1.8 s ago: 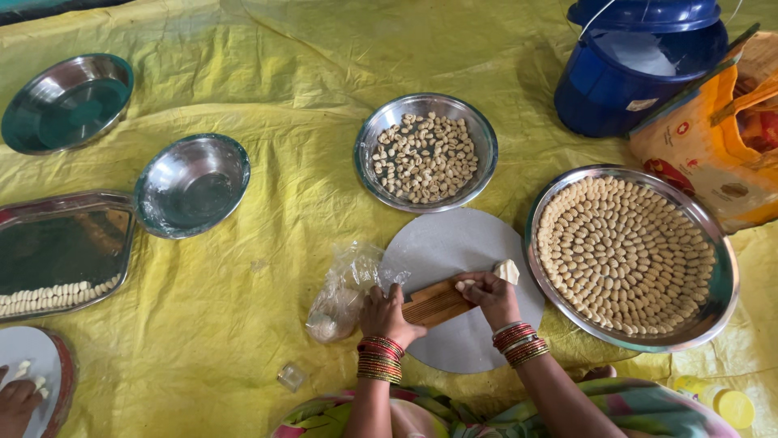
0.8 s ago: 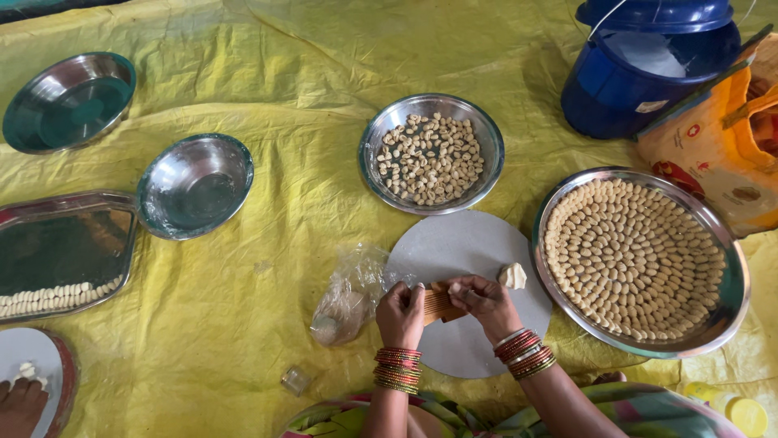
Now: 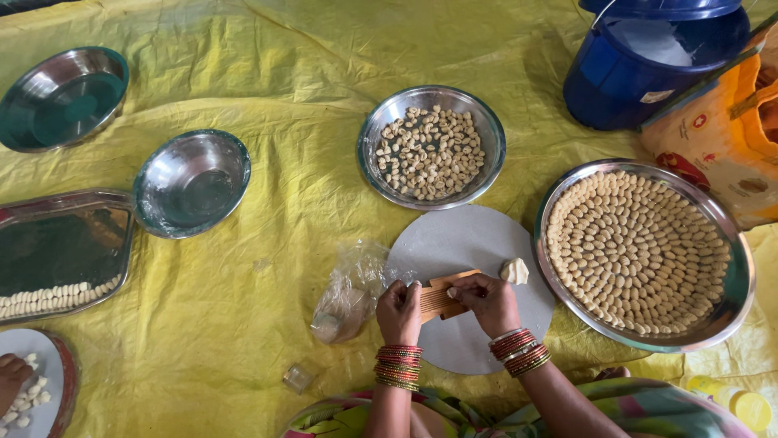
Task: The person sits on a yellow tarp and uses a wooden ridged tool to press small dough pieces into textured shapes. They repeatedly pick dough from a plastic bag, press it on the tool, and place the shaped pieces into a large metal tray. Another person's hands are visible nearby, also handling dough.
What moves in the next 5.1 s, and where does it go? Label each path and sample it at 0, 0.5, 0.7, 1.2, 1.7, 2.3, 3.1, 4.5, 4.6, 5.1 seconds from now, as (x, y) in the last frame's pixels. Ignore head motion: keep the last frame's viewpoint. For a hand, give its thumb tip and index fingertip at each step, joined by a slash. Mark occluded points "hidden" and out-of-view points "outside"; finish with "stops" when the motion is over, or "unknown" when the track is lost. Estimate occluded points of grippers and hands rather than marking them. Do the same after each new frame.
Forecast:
small dough piece: (452, 292) (458, 290) (461, 288) (466, 286) (472, 285) (475, 284) hidden hidden hidden hidden
small dough piece: hidden hidden hidden hidden hidden hidden hidden (449, 292) (450, 292) (478, 261)
left hand: (414, 282)/(408, 304) (415, 282)/(407, 304) (415, 282)/(406, 304) (413, 282)/(405, 303) (413, 280)/(405, 301) (401, 275)/(398, 296) (435, 292)/(445, 279) (442, 292)/(445, 289) (443, 293)/(444, 291) (435, 290)/(433, 290)
right hand: (453, 294)/(455, 287) (463, 293)/(462, 284) (467, 291)/(464, 283) (472, 288)/(471, 282) (480, 287)/(477, 279) (472, 286)/(477, 276) (460, 315)/(455, 285) (453, 304)/(451, 284) (454, 304)/(452, 285) (483, 267)/(480, 255)

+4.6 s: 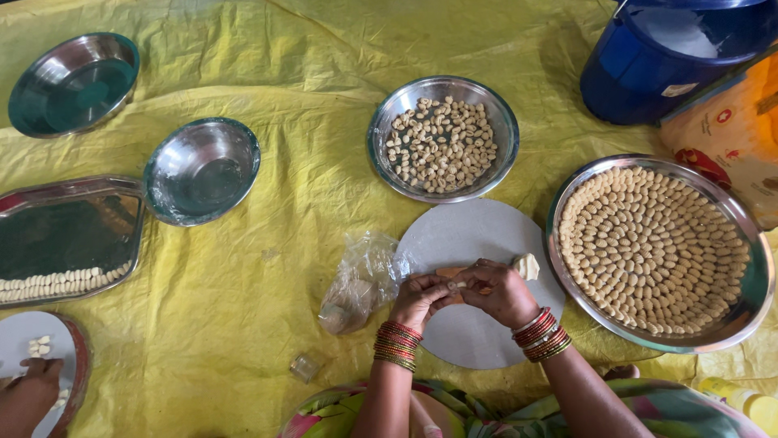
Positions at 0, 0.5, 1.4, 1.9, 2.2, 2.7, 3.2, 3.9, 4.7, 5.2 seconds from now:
small dough piece: (456, 285) (486, 253) (476, 268) (488, 253) (487, 256) (463, 274) (452, 283) (462, 276) (475, 272) (474, 265)
left hand: (448, 285)/(450, 283) (441, 282)/(439, 282) (423, 277)/(408, 285) (416, 273)/(408, 275) (425, 266)/(413, 287) (431, 268)/(416, 292) (427, 265)/(418, 291) (424, 265)/(414, 291) stops
right hand: (460, 297)/(458, 278) (490, 260)/(488, 248) (476, 267)/(472, 266) (490, 254)/(483, 257) (490, 255)/(483, 255) (467, 275)/(461, 267) (455, 283)/(453, 275) (468, 277)/(466, 269) (483, 272)/(480, 267) (478, 268)/(483, 262)

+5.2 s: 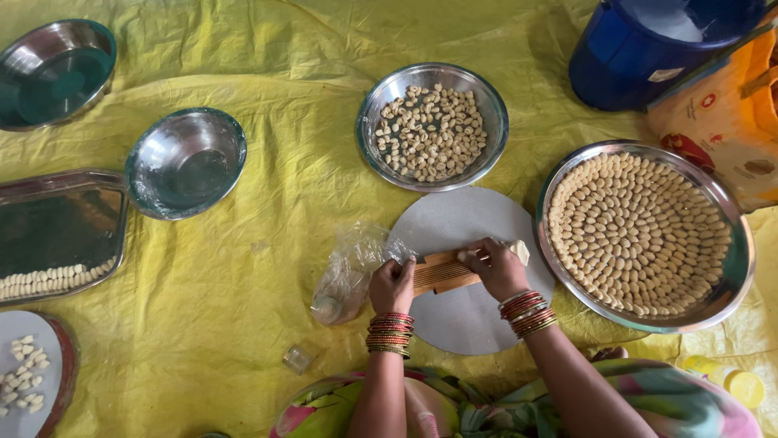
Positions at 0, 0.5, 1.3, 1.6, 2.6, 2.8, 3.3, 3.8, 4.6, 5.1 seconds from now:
wooden ridged board: (442, 273) (459, 282) (451, 276) (451, 276) (449, 276) (446, 277) stops
small dough piece: (463, 255) (468, 170) hidden hidden hidden hidden hidden hidden hidden hidden
left hand: (409, 257)/(406, 280) (426, 261)/(416, 259) (440, 257)/(463, 258) (445, 260)/(465, 263) (427, 267)/(419, 268) (422, 273)/(410, 272) (418, 277)/(400, 270) (401, 265)/(388, 258) (427, 269)/(423, 262) (429, 269)/(421, 256)
right hand: (468, 258)/(473, 252) (503, 214)/(495, 199) (446, 311)/(445, 294) (447, 312)/(446, 297) (455, 283)/(455, 276) (458, 277)/(460, 266) (453, 276)/(457, 269) (460, 272)/(460, 261) (471, 259)/(465, 255) (448, 276)/(445, 269)

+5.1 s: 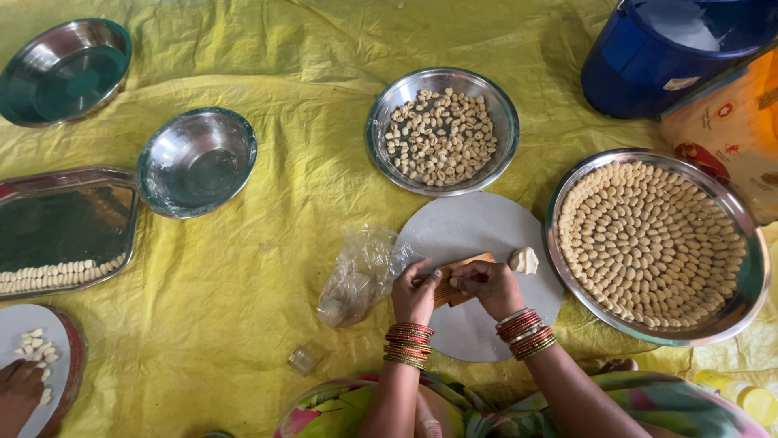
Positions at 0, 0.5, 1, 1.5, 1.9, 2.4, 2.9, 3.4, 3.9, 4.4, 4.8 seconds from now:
wooden ridged board: (450, 282) (453, 282) (454, 282) (455, 282) (455, 282) (452, 283) (456, 287) (455, 291) (465, 286) (471, 279) (480, 265)
lump of white dough: (524, 260) (524, 260) (524, 260) (524, 260) (524, 260) (524, 260) (524, 260) (524, 260) (525, 260) (501, 250) (447, 291)
small dough piece: hidden (461, 280) (467, 278) (472, 276) (471, 276) (476, 273) (483, 206) hidden hidden hidden hidden
left hand: (439, 274)/(430, 261) (439, 272)/(428, 257) (436, 273)/(425, 257) (436, 274)/(427, 259) (433, 275)/(426, 263) (431, 275)/(423, 268) (435, 277)/(427, 276) (435, 278)/(427, 273) (433, 278)/(424, 276) (432, 268)/(424, 271) (439, 260)/(465, 271)
right hand: (458, 282)/(455, 275) (461, 281)/(463, 273) (471, 277)/(471, 271) (479, 275)/(478, 271) (483, 269)/(478, 269) (476, 277)/(480, 266) (500, 221)/(492, 204) (522, 277)/(521, 246) (525, 265)/(526, 252) (507, 244)/(503, 236) (455, 290)/(448, 271)

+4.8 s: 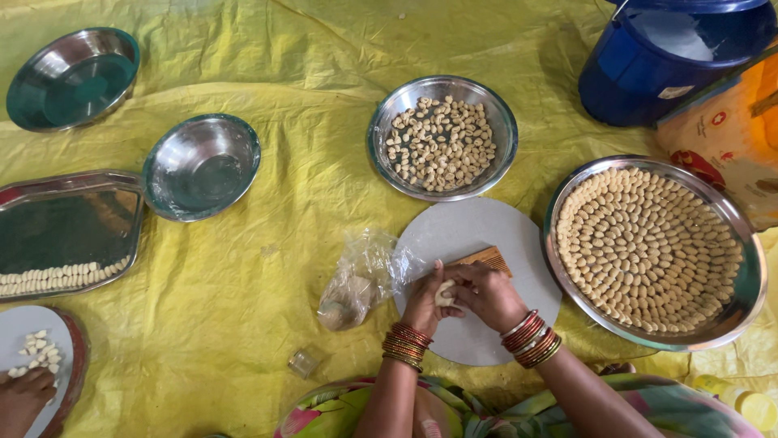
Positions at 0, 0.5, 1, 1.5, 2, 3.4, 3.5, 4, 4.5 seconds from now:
wooden ridged board: (477, 263) (477, 263) (477, 263) (477, 263) (468, 277) (460, 275) stops
lump of white dough: (445, 293) (453, 295) (449, 287) (450, 293) (426, 266) (425, 294) (425, 294) (416, 284) (418, 281)
small dough piece: hidden hidden hidden (466, 268) (493, 248) stops
left hand: (436, 262)/(463, 273) (450, 271)/(466, 261) (452, 269)/(447, 249) (454, 280)/(447, 249) (429, 258)/(428, 283) (444, 309)/(424, 276) (442, 307)/(424, 273) (446, 284)/(427, 281) (439, 270)/(426, 287)
right hand: (452, 292)/(445, 273) (460, 283)/(453, 274) (464, 273)/(459, 265) (471, 265)/(470, 255) (497, 248)/(491, 241) (494, 248)/(491, 251) stops

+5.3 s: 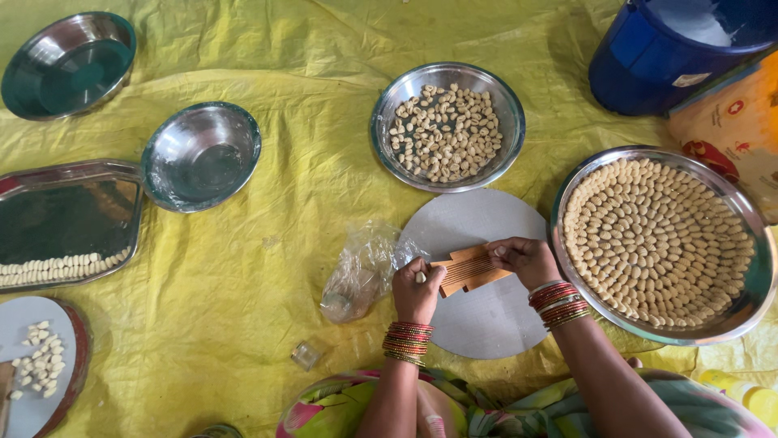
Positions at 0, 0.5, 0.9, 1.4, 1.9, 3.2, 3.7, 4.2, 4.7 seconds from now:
lump of white dough: (421, 276) (421, 277) (420, 277) (416, 277) (415, 278) (415, 275) (431, 285) (447, 294) (452, 299)
small dough piece: (498, 252) (468, 267) (467, 267) (471, 264) (476, 263) (483, 262) hidden hidden hidden
left hand: (440, 266)/(425, 285) (442, 266)/(426, 283) (438, 267)/(424, 285) (434, 266)/(419, 284) (432, 266)/(418, 285) (431, 267)/(421, 279) (431, 272)/(429, 272) (442, 257)/(461, 266) (447, 262)/(456, 255)
right hand: (498, 249)/(490, 247) (470, 268)/(465, 261) (470, 268)/(468, 260) (477, 266)/(472, 258) (482, 263)/(478, 258) (483, 265)/(489, 256) (474, 295)/(471, 299) (471, 256)/(468, 226) (456, 294)/(453, 289)

